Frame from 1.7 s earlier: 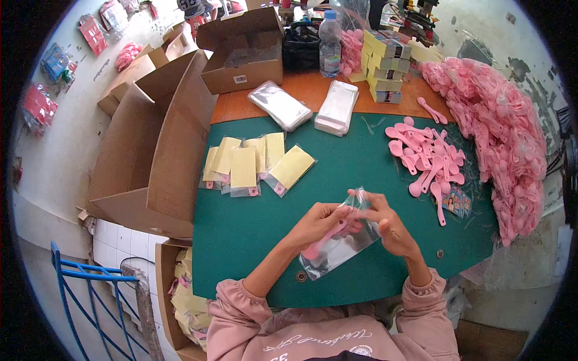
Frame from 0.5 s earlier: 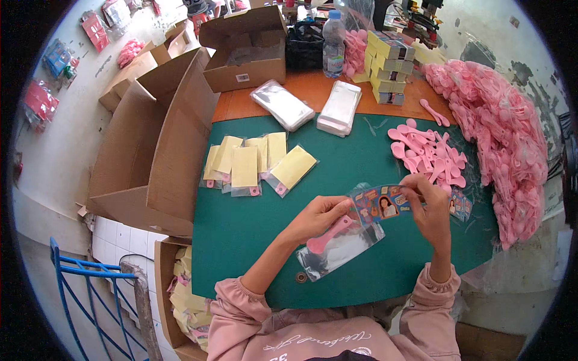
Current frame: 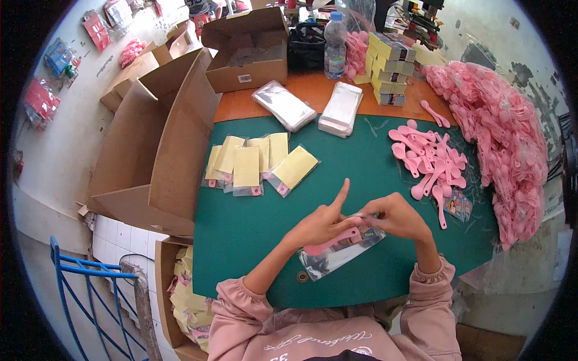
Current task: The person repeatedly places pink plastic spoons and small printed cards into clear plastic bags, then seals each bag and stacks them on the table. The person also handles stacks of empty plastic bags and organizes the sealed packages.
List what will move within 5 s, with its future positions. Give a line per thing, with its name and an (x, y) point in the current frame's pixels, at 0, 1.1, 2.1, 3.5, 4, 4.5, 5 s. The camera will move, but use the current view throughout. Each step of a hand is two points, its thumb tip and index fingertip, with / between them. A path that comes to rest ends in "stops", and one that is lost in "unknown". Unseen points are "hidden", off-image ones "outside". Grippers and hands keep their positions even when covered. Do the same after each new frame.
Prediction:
pink plastic spoon: (331, 242) hidden (345, 198) (349, 203) (338, 205) (285, 187) (285, 187)
clear plastic bag: (336, 239) (342, 180) (338, 186) (341, 184) (329, 187) (276, 168) (276, 168)
printed card with yellow back: (348, 236) (342, 171) (338, 176) (340, 179) (329, 182) (276, 163) (276, 163)
pink plastic spoon: (440, 205) (440, 205) (440, 205) (440, 205) (440, 205) (439, 204) (397, 220)
clear plastic bag: (343, 253) (343, 253) (343, 253) (343, 253) (343, 253) (348, 240) (348, 245)
left hand: (355, 220)/(347, 181) (329, 206)/(326, 190) (329, 207)/(339, 201) (328, 201)/(322, 195) (321, 195)/(322, 181) (354, 231)/(353, 215) (353, 230)/(352, 224)
right hand: (364, 223)/(361, 214) (338, 223)/(340, 213) (412, 176)/(412, 152) (355, 201)/(360, 198) (370, 206)/(368, 188) (445, 220)/(448, 213) (418, 215)/(426, 206)

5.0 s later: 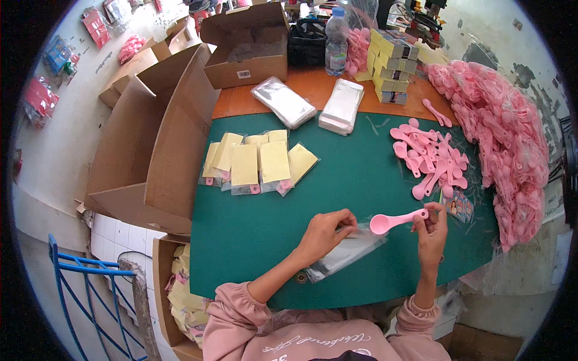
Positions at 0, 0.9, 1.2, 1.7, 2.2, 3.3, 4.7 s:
pink plastic spoon: (397, 220) (378, 211) (360, 225) (335, 244) (327, 232) (349, 225) hidden
clear plastic bag: (348, 245) (337, 234) (338, 236) (340, 235) (337, 219) (349, 217) (341, 188)
printed card with yellow back: (459, 206) (459, 206) (459, 206) (459, 206) (457, 203) (355, 213) (341, 180)
left hand: (353, 230)/(351, 224) (348, 221)/(348, 211) (353, 221)/(358, 217) (358, 214)/(366, 219) (340, 196)/(352, 197) (338, 220)/(342, 195) (333, 214)/(325, 190)
right hand: (419, 215)/(426, 206) (404, 203)/(413, 196) (380, 208)/(392, 198) (409, 228)/(379, 216) (468, 199)/(472, 201) (366, 212)/(369, 207) (337, 232)/(340, 226)

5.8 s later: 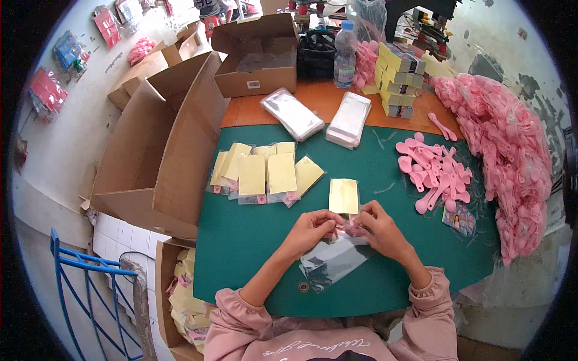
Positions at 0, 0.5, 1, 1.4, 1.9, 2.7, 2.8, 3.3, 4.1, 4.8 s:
pink plastic spoon: (353, 221) (355, 217) (357, 219) (317, 208) (280, 195) stops
clear plastic bag: (343, 203) (343, 200) (344, 202) (309, 185) (271, 175) stops
printed card with yellow back: (343, 196) (343, 195) (343, 197) (310, 180) (271, 171) stops
pink plastic spoon: (426, 199) (426, 199) (426, 199) (420, 201) (414, 202) (377, 208) (393, 189) (380, 202) (354, 227) (328, 247)
left hand: (333, 221)/(340, 220) (336, 227)/(333, 222) (334, 223)/(328, 220) (296, 211)/(299, 184) (343, 226)/(344, 209) (337, 224)/(336, 219) (337, 223)/(336, 217) (344, 220)/(342, 211) (347, 223)/(354, 228) (347, 214)/(357, 221)
right hand: (356, 234)/(357, 220) (360, 222)/(362, 220) (362, 214)/(367, 211) (407, 205)/(399, 196) (416, 214)/(413, 201) (393, 195)/(388, 189) (412, 194)/(411, 189) (400, 193)/(408, 186) (378, 207)/(379, 206) (469, 219)/(473, 218)

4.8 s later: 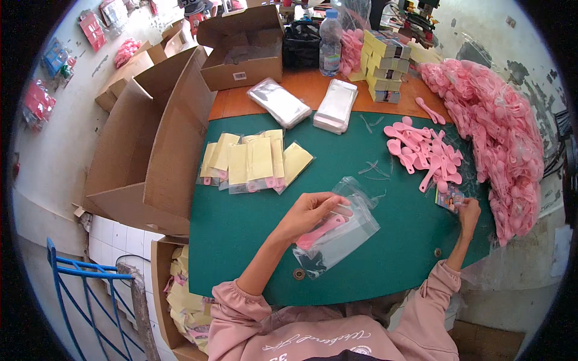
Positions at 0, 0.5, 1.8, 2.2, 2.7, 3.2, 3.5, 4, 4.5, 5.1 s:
pink plastic spoon: (321, 232) (322, 231) (352, 187) (347, 198) (340, 210) (343, 210) (340, 210) (347, 206) stops
clear plastic bag: (332, 217) (331, 219) (356, 184) (334, 188) (332, 192) (336, 194) (333, 192) stops
printed card with yellow back: (451, 200) (370, 188) (355, 180) (335, 176) (332, 184) stops
left hand: (338, 198)/(348, 205) (338, 193)/(347, 202) (322, 202)/(314, 174) (320, 222)/(315, 194) (321, 221)/(310, 191) (329, 220)/(337, 217) (320, 215)/(330, 215) (326, 222)/(325, 211) (331, 217)/(327, 213) (328, 217)/(325, 209)
right hand: (461, 201)/(465, 200) (391, 186)/(387, 181) (366, 190)/(367, 182) (337, 233)/(335, 220) (326, 236)/(327, 230) (443, 160)/(443, 153) (349, 227)/(344, 208) (353, 215)/(354, 210) (354, 206)/(356, 204) (353, 203)/(353, 198)

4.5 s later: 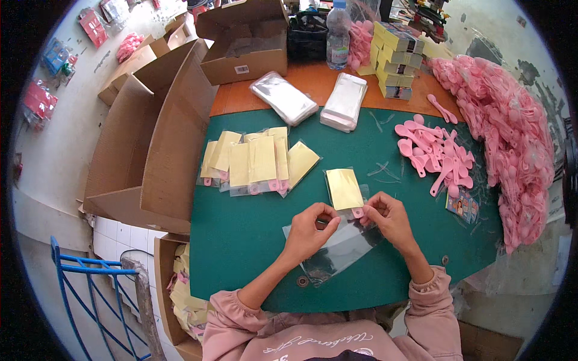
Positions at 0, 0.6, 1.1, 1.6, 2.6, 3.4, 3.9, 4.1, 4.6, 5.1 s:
pink plastic spoon: (358, 212) (356, 212) (335, 201) (284, 187) stops
clear plastic bag: (345, 194) (342, 192) (322, 180) (279, 165) stops
printed card with yellow back: (344, 189) (341, 188) (320, 174) (279, 159) stops
pink plastic spoon: hidden hidden hidden (425, 161) (377, 210) (377, 201) (371, 210) (377, 211) (347, 232) (317, 235)
clear plastic bag: hidden hidden (334, 235) (336, 227) (328, 236) (334, 238) (332, 244) (332, 239) (342, 236) (328, 224)
left hand: (338, 221)/(335, 216) (335, 220)/(332, 212) (315, 209)/(311, 180) (344, 211)/(343, 195) (336, 208)/(333, 205) (343, 210)/(338, 198) (351, 213)/(354, 203) (351, 226)/(354, 234) (351, 213)/(363, 226) (335, 203)/(350, 207)
right hand: (363, 210)/(365, 208) (362, 207)/(362, 201) (370, 203)/(367, 190) (433, 168)/(439, 162) (389, 186)/(395, 185) (404, 188)/(411, 187) (390, 189)/(399, 188) (397, 188)/(405, 188) (379, 201)/(377, 201) (462, 195)/(467, 191)

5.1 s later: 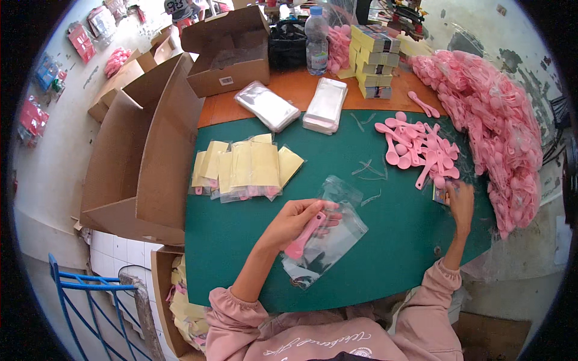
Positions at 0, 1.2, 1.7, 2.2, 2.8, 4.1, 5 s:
pink plastic spoon: (305, 236) (307, 238) (303, 250) (305, 259) (342, 220) (334, 188) (338, 191)
clear plastic bag: (315, 223) (317, 226) (321, 246) (324, 257) (343, 218) (328, 175) (329, 178)
printed card with yellow back: (445, 194) (359, 200) (346, 238) (337, 256) (338, 222) (328, 167) (327, 170)
left hand: (320, 203)/(336, 206) (327, 209)/(337, 215) (337, 232)/(346, 226) (342, 244)/(336, 199) (321, 231)/(323, 187) (309, 208)/(306, 189) (309, 218)/(316, 194)
right hand: (449, 186)/(454, 182) (377, 190)/(376, 185) (361, 227)/(367, 222) (349, 240)/(344, 234) (363, 208)/(362, 206) (326, 214)/(324, 208) (323, 216)/(325, 206)

